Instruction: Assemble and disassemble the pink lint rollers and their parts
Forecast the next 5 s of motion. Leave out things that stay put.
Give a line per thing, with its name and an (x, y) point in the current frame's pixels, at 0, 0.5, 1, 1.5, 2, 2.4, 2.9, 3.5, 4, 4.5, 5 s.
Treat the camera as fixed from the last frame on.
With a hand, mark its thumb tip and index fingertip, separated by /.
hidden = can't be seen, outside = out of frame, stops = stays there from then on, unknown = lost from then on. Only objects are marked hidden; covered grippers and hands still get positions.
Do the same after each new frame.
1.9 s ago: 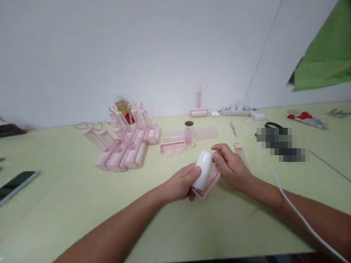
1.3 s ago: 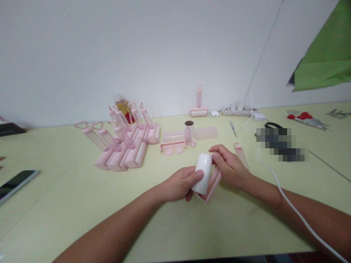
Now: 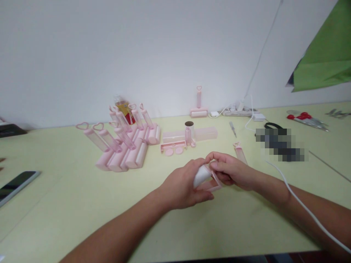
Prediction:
white lint roll: (202, 175) (202, 177) (201, 178) (194, 171) (194, 171) (193, 172) (194, 172) (201, 175) (200, 176) (201, 173) (202, 172)
pink roller frame: (211, 184) (212, 183) (210, 184) (203, 174) (203, 171) (203, 172) (203, 172) hidden hidden hidden hidden
left hand: (212, 199)/(209, 161) (209, 198)/(212, 165) (208, 199)/(211, 172) (201, 184)/(199, 159) (201, 180)/(199, 159) (200, 182)/(200, 162) (199, 183)/(202, 160) (202, 186)/(210, 171) (203, 185)/(210, 170) (203, 182)/(209, 166) (205, 182)/(209, 168)
right hand: (210, 165)/(209, 166) (207, 171)/(207, 167) (206, 173)/(209, 169) (208, 168)/(203, 164) (203, 178)/(213, 180) (203, 180)/(210, 181) (205, 179)/(210, 179) (211, 172)/(209, 168) (212, 170)/(208, 168) (211, 169)/(210, 171) (212, 170)/(214, 175)

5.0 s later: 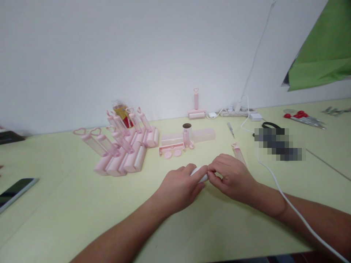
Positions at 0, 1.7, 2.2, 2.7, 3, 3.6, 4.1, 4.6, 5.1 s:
white lint roll: (200, 175) (188, 169) (175, 167) (178, 169) (179, 171) (182, 173) (182, 172) (183, 173) (185, 174)
pink roller frame: hidden (197, 173) (183, 168) (187, 171) (188, 173) (190, 176) (190, 176) (191, 178) (192, 178)
pink heart-tipped handle: (238, 153) (241, 158) (225, 165) (207, 171) (207, 172) (208, 178) stops
left hand: (203, 185)/(207, 171) (196, 174)/(194, 158) (185, 162)/(183, 152) (190, 167)/(186, 156) (191, 167)/(187, 156) (194, 172)/(188, 155) (194, 174)/(187, 154) (196, 175)/(188, 155) (196, 177)/(190, 158)
right hand: (210, 172)/(212, 177) (234, 149)/(232, 151) (231, 163)/(226, 163) (218, 179)/(207, 171) (216, 179)/(205, 172) (212, 184)/(209, 186) (211, 183)/(207, 185) (211, 184)/(209, 187) (210, 185)/(209, 187)

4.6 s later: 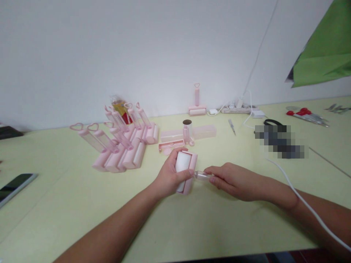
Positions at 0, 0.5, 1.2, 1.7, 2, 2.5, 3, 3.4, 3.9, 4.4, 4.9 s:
white lint roll: (182, 169) (184, 171) (187, 173) (190, 172) (192, 169) (196, 162) (198, 156) (197, 154) (193, 167) (194, 170) (194, 170)
pink roller frame: (190, 175) (191, 175) (196, 179) (198, 177) (201, 173) (204, 165) (206, 159) (205, 158) (203, 169) (203, 172) (202, 173)
pink heart-tipped handle: (206, 176) (206, 178) (207, 179) (209, 178) (210, 174) (214, 168) (214, 161) (213, 160) (212, 171) (211, 172) (210, 174)
translucent pink roller cover: (205, 131) (205, 131) (205, 131) (205, 131) (205, 131) (205, 131) (212, 128) (216, 106) (178, 164) (182, 165) (184, 168)
left hand: (195, 172)/(188, 152) (195, 174)/(189, 154) (200, 177)/(194, 158) (201, 175)/(192, 154) (199, 171)/(191, 151) (213, 133)/(212, 122) (210, 130)/(215, 121) (214, 113)/(211, 100) (180, 163)/(175, 149) (183, 167)/(178, 153) (184, 168)/(178, 155)
right hand: (211, 181)/(208, 184) (209, 182)/(209, 185) (207, 185)/(207, 186) (208, 183)/(207, 183) (210, 179)/(211, 180) (213, 170)/(214, 173) (213, 163)/(216, 167) (213, 163)/(216, 167) (212, 175)/(208, 173) (213, 177)/(209, 174) (210, 178)/(211, 179)

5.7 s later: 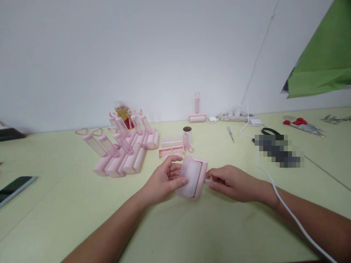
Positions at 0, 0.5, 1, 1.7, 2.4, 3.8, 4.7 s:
white lint roll: (192, 178) (191, 178) (175, 176) (154, 173) (149, 165) (150, 160) (150, 156)
pink roller frame: (201, 180) (200, 181) (200, 170) (148, 171) (143, 163) (145, 159) (146, 155)
pink heart-tipped handle: (209, 181) (208, 183) (225, 193) (134, 162) (136, 148) (140, 142) (140, 138)
translucent pink roller cover: (188, 177) (190, 178) (194, 167) (156, 173) (151, 165) (152, 160) (153, 157)
left hand: (187, 181)/(182, 163) (191, 177)/(188, 166) (198, 194)/(207, 183) (148, 172)/(143, 172) (140, 170)/(124, 158) (145, 170)/(133, 155) (145, 165)/(136, 153)
right hand: (210, 186)/(209, 185) (207, 186)/(209, 189) (213, 179)/(213, 202) (212, 190)/(197, 192) (206, 195)/(198, 193) (204, 201)/(197, 197) (204, 207)/(197, 203)

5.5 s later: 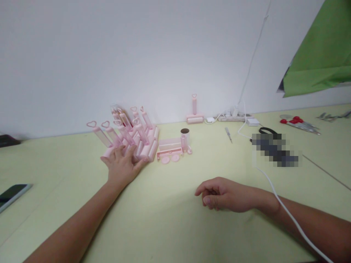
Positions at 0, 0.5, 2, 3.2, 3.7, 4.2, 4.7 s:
white lint roll: (185, 137) (185, 137) (208, 168) (207, 170) (203, 182) stops
round pink end cap: (165, 159) (165, 159) (165, 159) (173, 169) (190, 166) (194, 171) (196, 173)
left hand: (145, 158)/(136, 146) (174, 149)/(173, 141) (208, 174)/(203, 164) (182, 171)/(181, 163) (191, 169)/(180, 172) (196, 179)/(188, 177) (196, 182)/(190, 179)
right hand: (203, 203)/(197, 199) (203, 202)/(197, 199) (205, 179)/(201, 165) (205, 182)/(201, 167) (203, 198)/(197, 182) stops

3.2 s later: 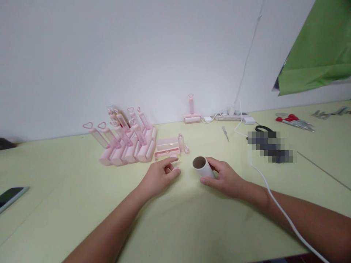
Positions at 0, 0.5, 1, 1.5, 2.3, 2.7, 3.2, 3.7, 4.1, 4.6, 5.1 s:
white lint roll: (203, 169) (200, 181) (202, 180) (201, 179) (201, 176) (206, 172) (210, 162) (207, 160) (204, 164) (200, 172) (201, 171)
round pink end cap: (171, 169) (186, 165) (190, 170) (192, 172) (193, 167) (200, 156) hidden hidden hidden hidden hidden
round pink end cap: (173, 156) (173, 156) (173, 156) (173, 156) (173, 156) (176, 163) (178, 171) (187, 176) (191, 180) (193, 187) (196, 187)
left hand: (179, 170)/(178, 162) (187, 167)/(176, 171) (191, 178)/(184, 175) (192, 181)/(186, 178) (192, 181)/(190, 167) (178, 167)/(177, 159) (182, 172)/(177, 169) (190, 178)/(192, 175) (195, 188)/(192, 164) (198, 194)/(194, 168) (200, 194)/(196, 169)
right hand: (202, 180)/(197, 166) (199, 195)/(193, 180) (198, 194)/(193, 178) (198, 195)/(192, 178) (199, 188)/(194, 169) (202, 175)/(202, 154) (208, 157)/(209, 152) (208, 157)/(212, 150) (205, 163)/(209, 152) (202, 173)/(205, 156) (203, 168)/(203, 161)

